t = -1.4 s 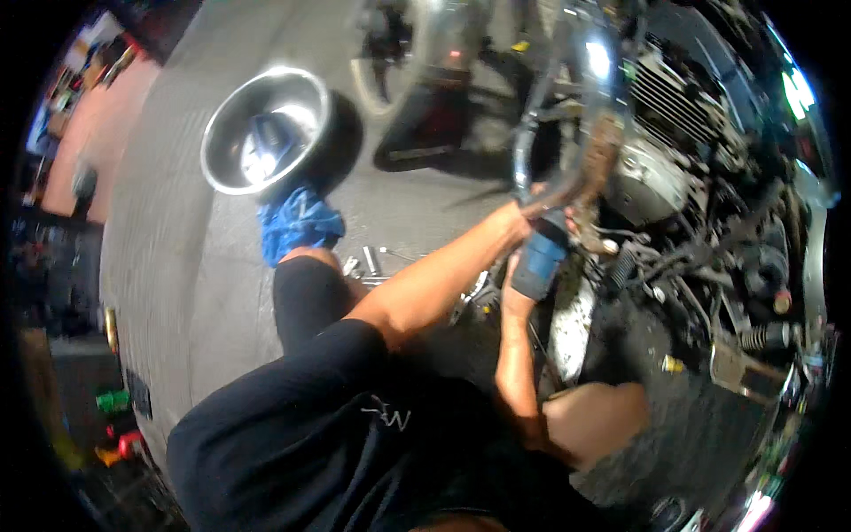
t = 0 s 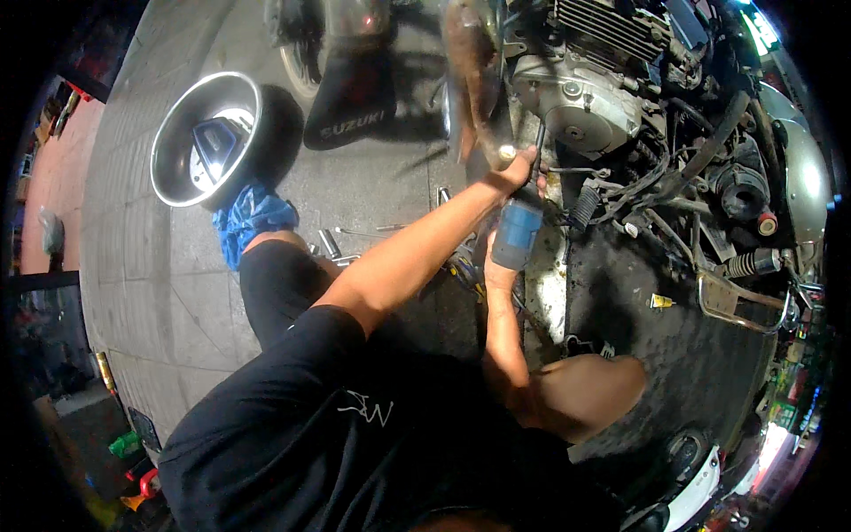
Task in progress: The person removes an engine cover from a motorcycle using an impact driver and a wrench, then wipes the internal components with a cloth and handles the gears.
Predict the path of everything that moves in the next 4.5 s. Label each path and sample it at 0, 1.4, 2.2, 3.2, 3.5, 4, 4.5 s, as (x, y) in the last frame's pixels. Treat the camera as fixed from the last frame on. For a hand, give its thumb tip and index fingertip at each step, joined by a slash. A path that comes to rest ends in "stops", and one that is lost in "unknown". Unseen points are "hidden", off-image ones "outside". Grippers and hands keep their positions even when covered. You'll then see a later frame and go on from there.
blue cordless impact driver: (519, 229) (535, 243) (525, 239) (559, 249) (563, 254) (560, 257) (445, 289)
left hand: (532, 145)/(548, 169) (545, 171)/(550, 183) (543, 170)/(548, 187) (576, 185)/(581, 204) (581, 183)/(591, 203) (579, 185)/(588, 206) (474, 237)/(464, 239)
right hand: (494, 224)/(520, 207) (515, 240)/(553, 229) (504, 232)/(540, 220) (524, 237)/(559, 227) (528, 243)/(545, 230) (540, 247)/(569, 238) (444, 309)/(474, 262)

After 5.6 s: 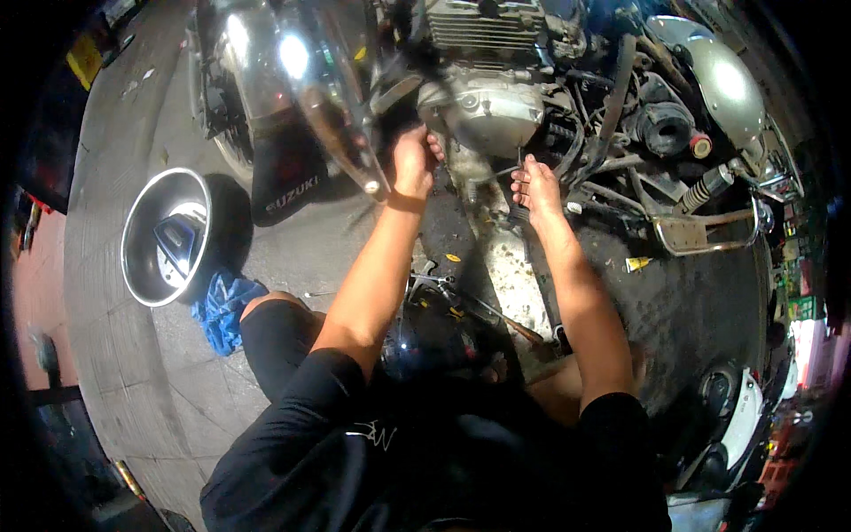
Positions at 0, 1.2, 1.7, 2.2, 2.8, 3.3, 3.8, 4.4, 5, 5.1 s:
bunch of cover bolts: (520, 162) (493, 171) (522, 165) (548, 136) (478, 194) (496, 198) (503, 208) (182, 255) hidden hidden
left hand: (423, 125)/(430, 132) (428, 106)/(440, 117) (480, 117)/(491, 124) (490, 120)/(491, 116) (457, 172)/(488, 175) (492, 171)/(509, 178) (497, 185)/(509, 196) (190, 249)/(185, 255) (205, 254)/(198, 250) (232, 285)/(220, 272)
right hand: (529, 159)/(522, 167) (495, 157)/(491, 159) (528, 174)/(524, 176) (550, 143)/(544, 138) (488, 204)/(495, 192) (535, 121)/(544, 113) (515, 197)/(514, 185) (499, 248)/(495, 238) (495, 295)/(494, 286) (467, 308)/(471, 305)

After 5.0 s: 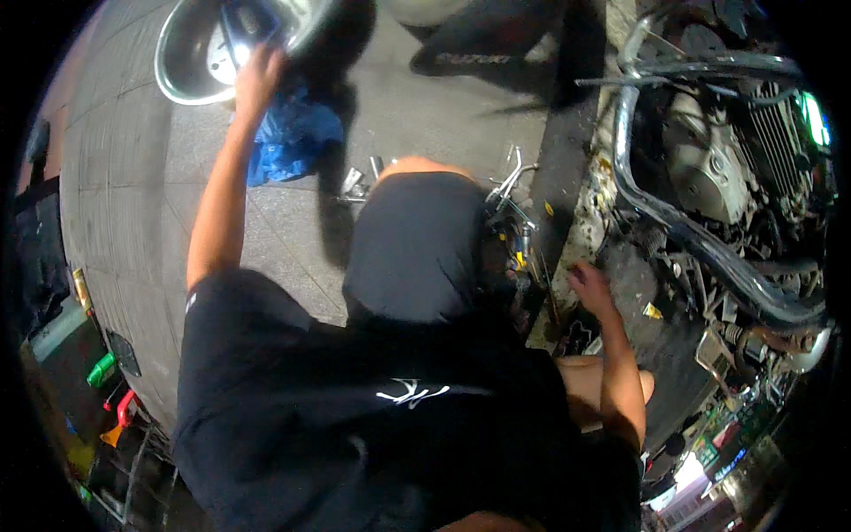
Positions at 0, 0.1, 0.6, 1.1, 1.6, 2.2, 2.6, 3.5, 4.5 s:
silver engine side cover: (705, 166) (705, 166) (705, 166) (705, 166) (705, 166) (705, 166) (705, 166) (705, 166) (690, 154)
blue cloth: (293, 137) (301, 137) (410, 148) (411, 231) stops
long wooden-handled screwdriver: (564, 310) (564, 310) (564, 310) (564, 310) (564, 310) (750, 416) (781, 402) (781, 387) (797, 409)
left hand: (283, 57)/(274, 48) (304, 109)/(295, 88) (362, 145)/(360, 129) (312, 132)/(303, 86) (536, 209)/(531, 168) (679, 324)/(681, 293) (744, 274)/(740, 260) (746, 273)/(744, 255) (663, 94)/(658, 101)
right hand: (569, 277)/(572, 267) (539, 270)/(541, 267) (430, 209)/(428, 196) (583, 258)/(588, 255) (554, 323)/(558, 320) (749, 398)/(753, 388) (769, 379)/(773, 371) (765, 375)/(763, 368) (817, 327)/(809, 327)

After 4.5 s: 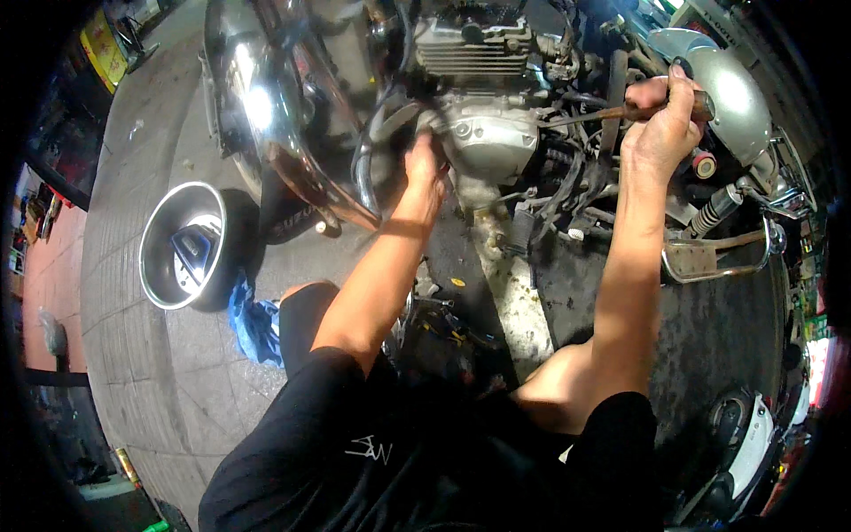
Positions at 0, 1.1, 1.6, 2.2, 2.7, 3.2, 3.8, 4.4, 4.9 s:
silver engine side cover: (485, 142) (486, 143) (480, 135) (489, 146) (479, 146) (477, 176) (446, 259) (442, 242) (442, 229)
long wooden-handled screwdriver: (622, 113) (615, 114) (627, 199) (526, 345) stops
left hand: (425, 129)/(435, 135) (420, 127)/(430, 135) (412, 124)/(420, 129) (423, 122)/(429, 134) (416, 127)/(425, 135) (413, 154)/(428, 163) (386, 222)/(412, 215) (397, 222)/(418, 217) (405, 214)/(420, 213)
right hand: (673, 69)/(672, 87) (663, 69)/(657, 90) (635, 139)/(632, 152) (531, 140)/(541, 141) (526, 140)/(535, 150) (524, 187)/(536, 194) (474, 307)/(491, 301) (469, 276)/(475, 271) (463, 277)/(468, 270)

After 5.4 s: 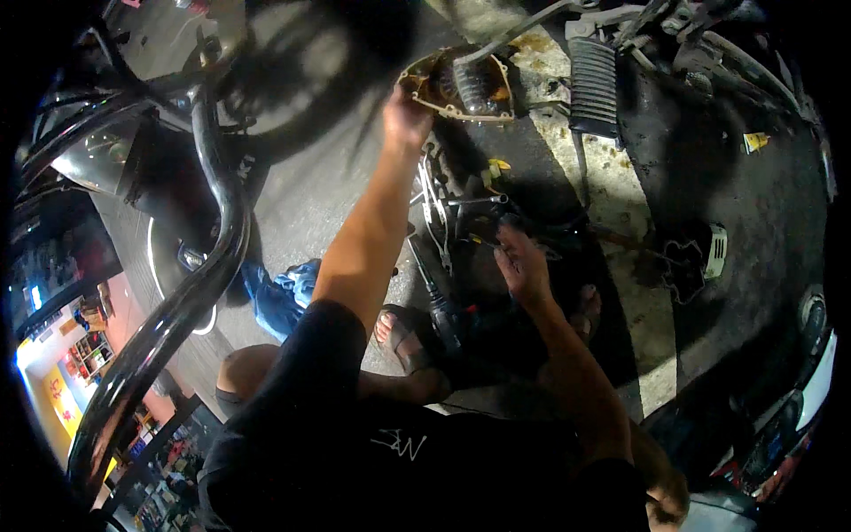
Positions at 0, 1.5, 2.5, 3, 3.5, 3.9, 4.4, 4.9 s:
left hand: (396, 84)/(415, 71) (412, 107)/(406, 104) (451, 128)/(462, 134) (454, 121)/(466, 126) (356, 5)/(380, 11) outside outside (363, 8)/outside
right hand: (499, 251)/(502, 229) (488, 258)/(492, 249) stops

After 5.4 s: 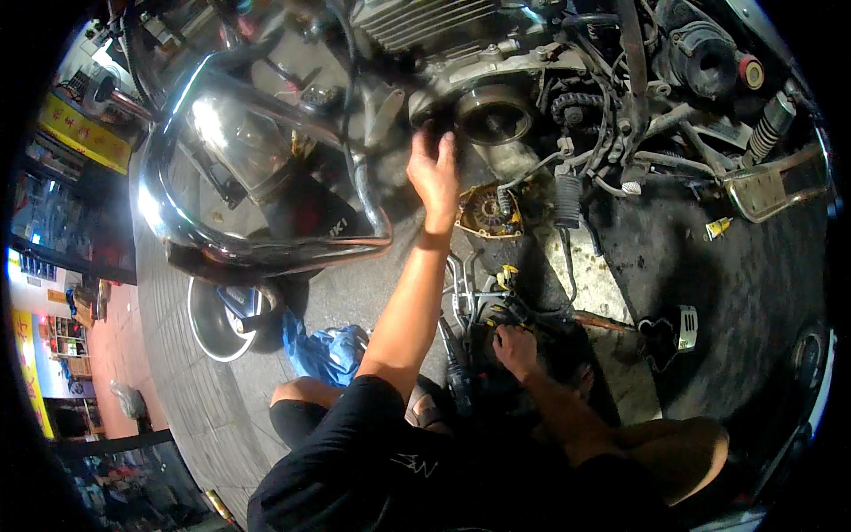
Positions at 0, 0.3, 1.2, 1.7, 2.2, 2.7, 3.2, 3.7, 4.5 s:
small dark metal gear: (433, 129) (432, 130) (462, 168) (489, 254) (492, 254) (480, 215) (470, 212) (463, 213) hidden
left hand: (450, 136)/(436, 126) (445, 131)/(430, 125) (454, 178)/(448, 178) (469, 240)/(464, 243) (475, 241)/(476, 247) (468, 215)/(467, 218) (467, 222)/(462, 218) (452, 210)/(446, 204) (469, 165)/(469, 159)

